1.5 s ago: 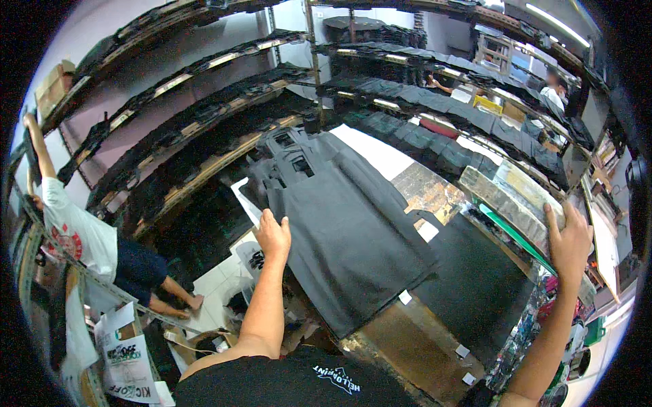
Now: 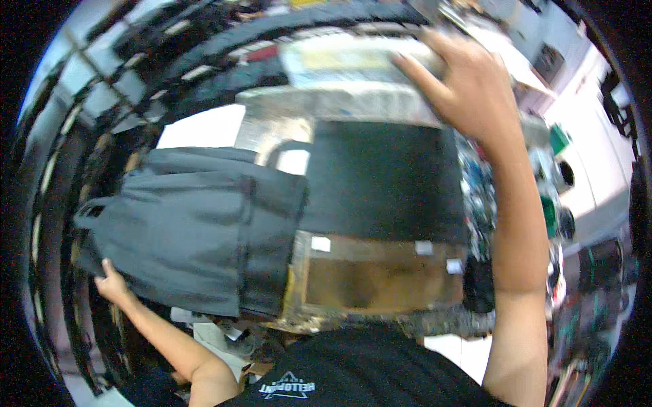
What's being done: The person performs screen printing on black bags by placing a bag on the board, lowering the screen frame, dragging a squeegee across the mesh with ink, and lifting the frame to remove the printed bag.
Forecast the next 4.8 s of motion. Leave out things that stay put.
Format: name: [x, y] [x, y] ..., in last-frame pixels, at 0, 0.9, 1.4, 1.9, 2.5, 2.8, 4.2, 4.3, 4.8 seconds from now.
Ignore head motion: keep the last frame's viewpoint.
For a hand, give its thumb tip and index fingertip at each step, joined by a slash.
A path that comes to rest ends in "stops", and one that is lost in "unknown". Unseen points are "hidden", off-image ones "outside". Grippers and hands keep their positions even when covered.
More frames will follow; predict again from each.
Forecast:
stack of black bags: [199, 232] [216, 229] [208, 228] [187, 218] [189, 223] stops
screen frame with green mesh: [372, 106] [358, 99] [357, 101] [372, 107] [389, 111] [388, 114] [382, 178] [380, 178] [383, 186]
wooden squeegee: [357, 59] [371, 58] [365, 59] [365, 68] [361, 63] hidden [380, 189] [377, 211] [371, 160]
left hand: [105, 256]/[104, 268] [125, 254]/[112, 273] [261, 233]/[228, 208] [226, 219]/[197, 199] [248, 215]/[228, 193] [416, 279]/[410, 235] [331, 262]/[297, 224] [333, 264]/[297, 224] [331, 274]/[299, 233]
right hand: [402, 62]/[434, 53] [414, 63]/[441, 49] [409, 61]/[441, 54] [403, 68]/[435, 63] [392, 57]/[424, 43] [392, 37]/[424, 52] [418, 214]/[419, 181] [417, 231]/[416, 198] [408, 175]/[403, 147]

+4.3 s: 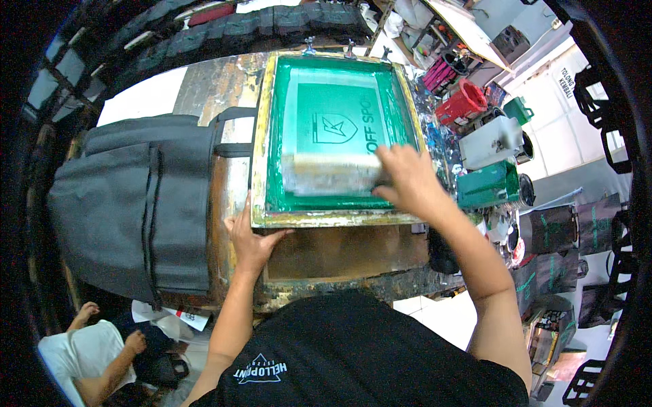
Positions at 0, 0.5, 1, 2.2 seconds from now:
wooden squeegee: [336, 172] [325, 119] [317, 66] [336, 119]
left hand: [291, 233]/[248, 193] [290, 244]/[250, 202] [281, 243]/[246, 212] [332, 125]/[302, 115]
right hand: [379, 192]/[379, 158] [365, 134]/[361, 105] [344, 78]/[340, 52] [359, 126]/[355, 112]

